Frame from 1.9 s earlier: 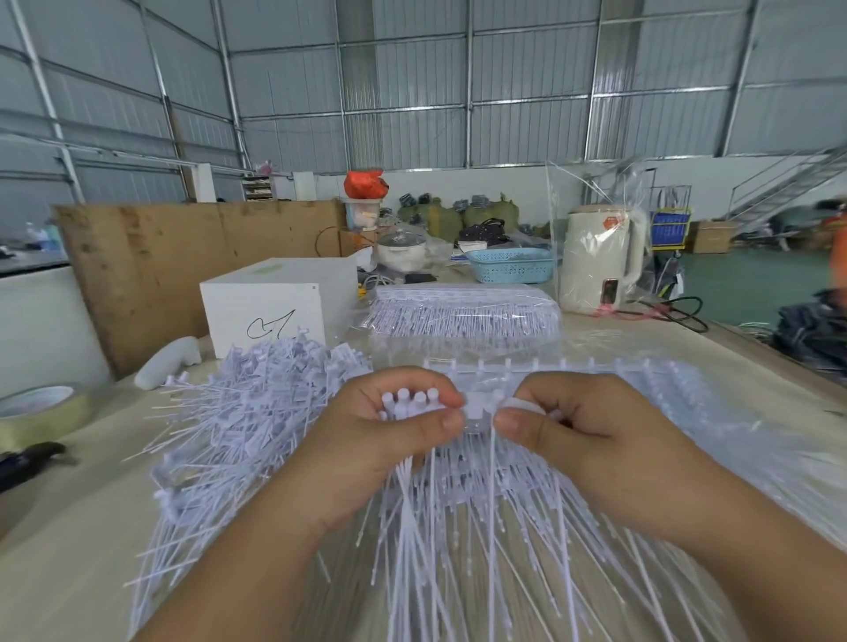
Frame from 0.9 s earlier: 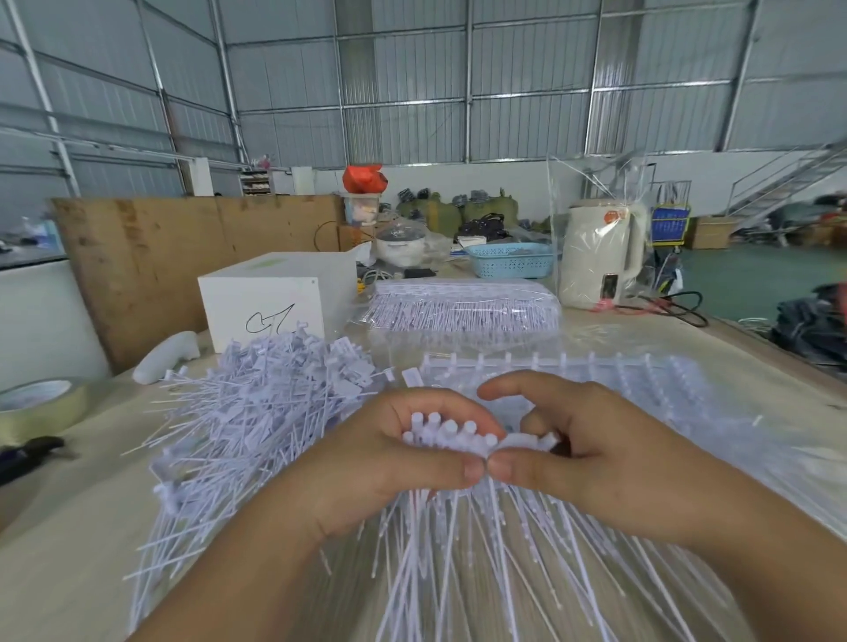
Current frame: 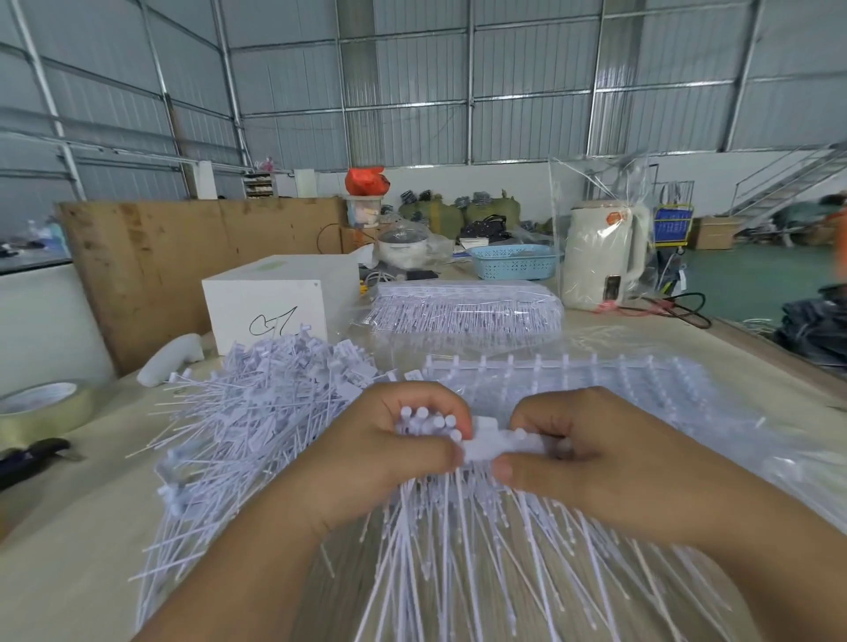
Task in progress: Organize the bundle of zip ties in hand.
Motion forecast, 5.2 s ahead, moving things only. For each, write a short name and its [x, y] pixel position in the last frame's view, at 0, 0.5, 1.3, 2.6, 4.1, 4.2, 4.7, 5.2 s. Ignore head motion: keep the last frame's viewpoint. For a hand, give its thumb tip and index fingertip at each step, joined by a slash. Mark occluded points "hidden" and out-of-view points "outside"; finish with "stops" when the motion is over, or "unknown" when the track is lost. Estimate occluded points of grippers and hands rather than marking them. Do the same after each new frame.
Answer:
bundle of white zip ties: [443, 477] [439, 467] [460, 461] [441, 477] [453, 482] [455, 484] [440, 460] [448, 456]
left hand: [463, 460]/[476, 447] [487, 440]/[478, 429] [501, 419]/[500, 408] [468, 452]/[473, 445] [499, 445]/[514, 429] [518, 461]/[521, 438] [480, 413]/[477, 412] [484, 426]/[480, 410]
right hand: [486, 466]/[532, 471] [483, 439]/[525, 461] [493, 395]/[508, 412] [498, 453]/[559, 467] [480, 468]/[469, 372] [474, 470]/[470, 377] [487, 428]/[520, 442] [474, 421]/[525, 442]

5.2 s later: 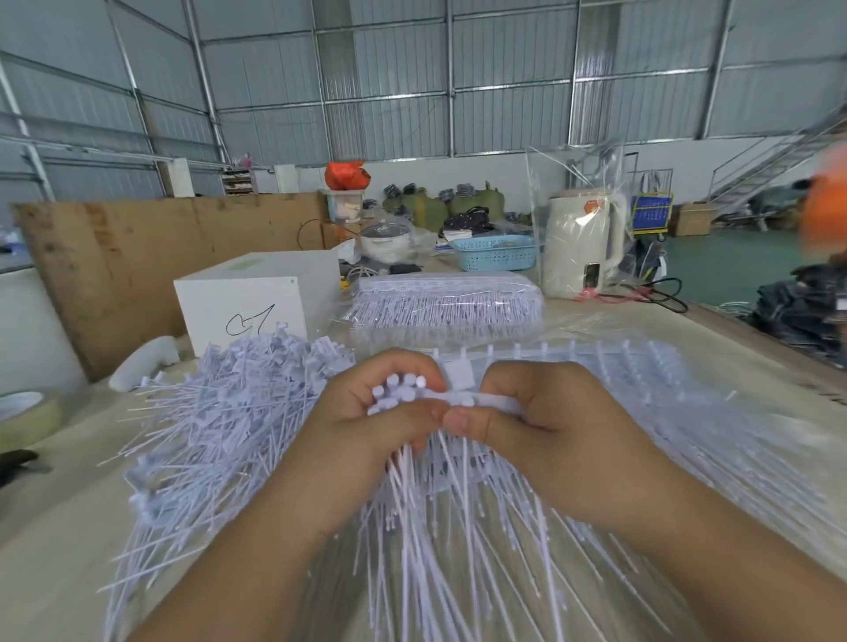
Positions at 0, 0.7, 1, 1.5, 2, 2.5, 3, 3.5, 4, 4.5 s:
bundle of white zip ties: [417, 450] [429, 466] [420, 479] [420, 490] [417, 481] [415, 458] [415, 434] [414, 427] [417, 434] [404, 438]
left hand: [452, 418]/[447, 402] [471, 442]/[481, 418] [461, 464]/[485, 424] [450, 483]/[481, 451] [455, 454]/[466, 443] [454, 415]/[451, 409] [440, 373]/[433, 370] [446, 372]/[429, 364] [435, 365]/[424, 359] [415, 370]/[408, 358]
right hand: [441, 413]/[495, 432] [454, 423]/[449, 368] [442, 444]/[435, 391] [441, 469]/[443, 357] [454, 445]/[508, 448] [459, 407]/[490, 426] [445, 383]/[464, 406] [436, 377]/[455, 407] [450, 380]/[443, 389] [428, 381]/[431, 394]

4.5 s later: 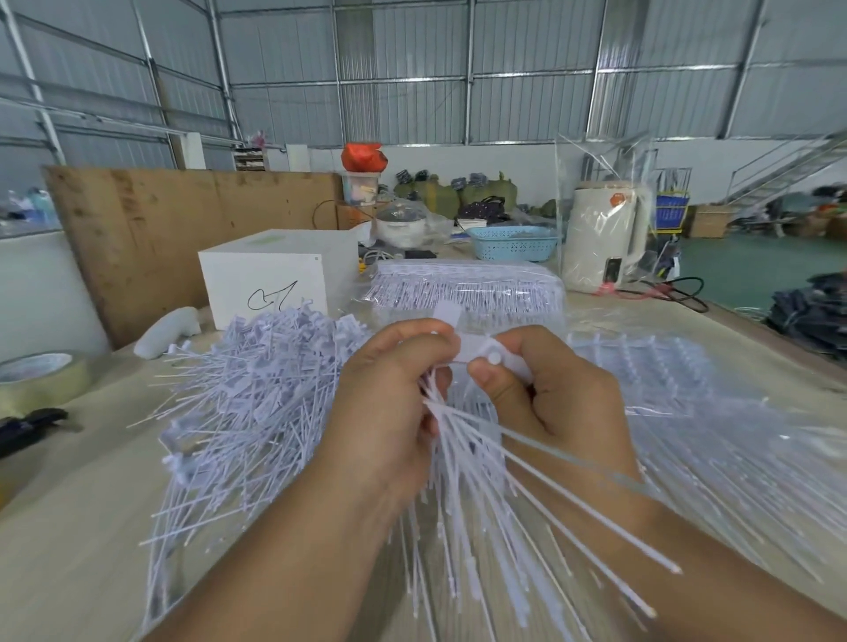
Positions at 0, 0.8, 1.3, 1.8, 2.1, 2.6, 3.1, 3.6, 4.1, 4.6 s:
bundle of white zip ties: [450, 413] [435, 427] [458, 432] [465, 417] [463, 416] [448, 433] [470, 424] [469, 415] [491, 440] [478, 439]
left hand: [460, 347]/[459, 334] [487, 388]/[473, 373] [510, 387]/[500, 376] [482, 362]/[486, 364] [468, 354]/[480, 357] [456, 372]/[473, 385] [497, 361]/[502, 371] [463, 337]/[478, 353] [525, 397]/[533, 383] [516, 391]/[524, 388]
right hand: [478, 358]/[479, 371] [504, 385]/[504, 400] [507, 412]/[503, 426] [495, 377]/[488, 391] [494, 385]/[500, 383] [536, 432]/[526, 424] [504, 388]/[533, 422] [554, 300]/[561, 360] [517, 393]/[545, 434] [498, 418]/[533, 435]

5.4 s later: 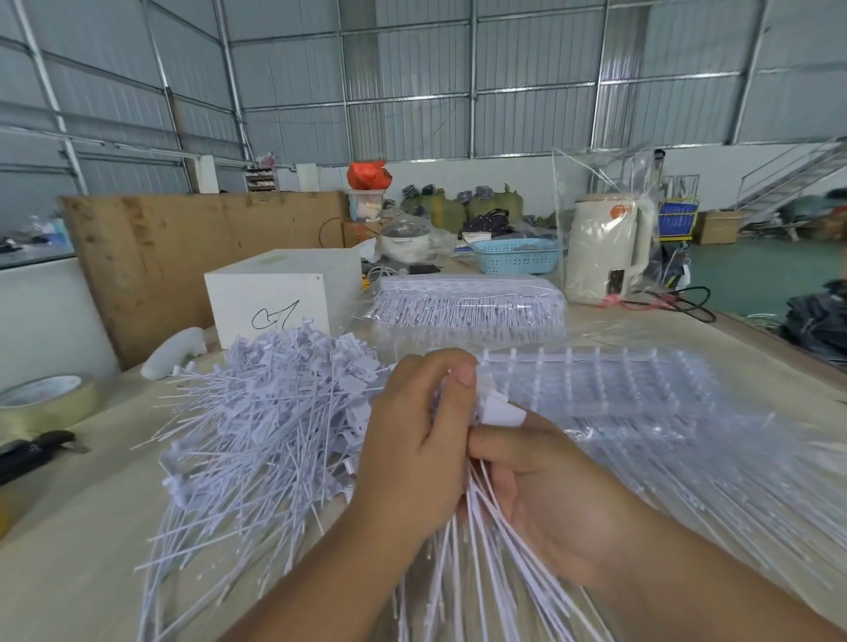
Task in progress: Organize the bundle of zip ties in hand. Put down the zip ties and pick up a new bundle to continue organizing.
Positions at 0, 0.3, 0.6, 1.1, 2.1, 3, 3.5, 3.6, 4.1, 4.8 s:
bundle of white zip ties: [474, 470] [506, 432] [525, 422] [418, 382] [305, 426] hidden hidden hidden hidden hidden
left hand: [464, 369]/[486, 366] [515, 392]/[466, 326] [556, 499]/[545, 387] [450, 384]/[460, 392] [337, 374]/[327, 404] [425, 401]/[435, 414] [417, 460]/[469, 432] [411, 458]/[466, 432] [388, 425]/[412, 418] [345, 436]/[392, 426]
right hand: [448, 447]/[417, 424] [477, 401]/[458, 363] [511, 373]/[513, 360] [441, 447]/[459, 397] [443, 491]/[490, 499] [497, 488]/[453, 449] [501, 493]/[456, 466] [502, 496]/[450, 461] [485, 478]/[477, 481] [479, 493]/[472, 473]

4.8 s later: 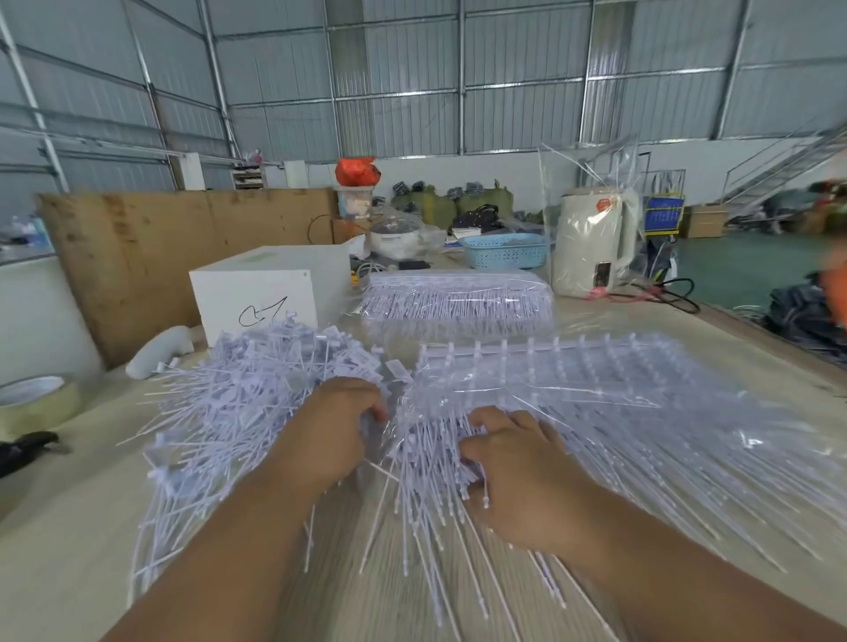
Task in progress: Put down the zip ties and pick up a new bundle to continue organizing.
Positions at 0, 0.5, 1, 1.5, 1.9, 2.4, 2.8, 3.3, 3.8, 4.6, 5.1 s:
strip of white zip ties: hidden hidden hidden hidden [495, 487] [497, 506] [491, 459] [506, 435] [509, 422] [494, 387] [493, 363]
left hand: [333, 430]/[380, 419] [453, 451]/[461, 420] [410, 440]/[450, 410] [446, 438]/[451, 410] [411, 440]/[449, 417] [412, 437]/[449, 405] [402, 431]/[440, 403] [403, 425]/[423, 411] [407, 390]/[425, 379] [345, 343]/[358, 351] [302, 330]/[291, 331]
right hand: [466, 483]/[459, 464] [464, 489]/[456, 474] [467, 469]/[447, 453] [501, 462]/[466, 435] [474, 479]/[472, 467] [481, 457]/[473, 467] [468, 416]/[473, 431] [459, 406]/[458, 409] [485, 403]/[475, 399] [478, 377]/[511, 382] [542, 366]/[544, 349]

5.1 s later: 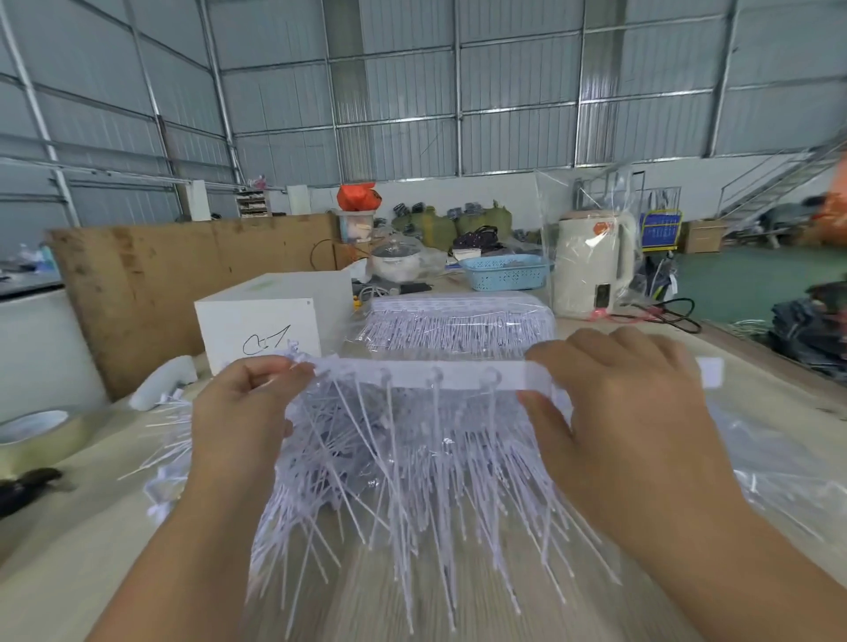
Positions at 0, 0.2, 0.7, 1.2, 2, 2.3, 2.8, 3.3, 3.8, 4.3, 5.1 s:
strip of white zip ties: [496, 397] [491, 403] [508, 418] [515, 454] [540, 476] [562, 492] [555, 432] [547, 495] [555, 501] [558, 494] [551, 503]
left hand: [306, 365]/[296, 367] [343, 371]/[327, 365] [371, 409]/[353, 414] [422, 407]/[398, 405] [437, 407]/[444, 435] [462, 427]/[442, 476] [373, 358]/[385, 407] [461, 401]/[477, 443] [461, 438]/[481, 456] [477, 446]/[477, 470] [465, 425]/[498, 435]
right hand: [546, 401]/[547, 383] [581, 435]/[511, 340] [579, 433]/[512, 354] [461, 446]/[440, 379] [476, 450]/[460, 439] [461, 459]/[500, 483] [520, 359]/[541, 411] [462, 454]/[474, 481] [475, 446]/[540, 487] [482, 458]/[531, 479] [467, 446]/[466, 433]

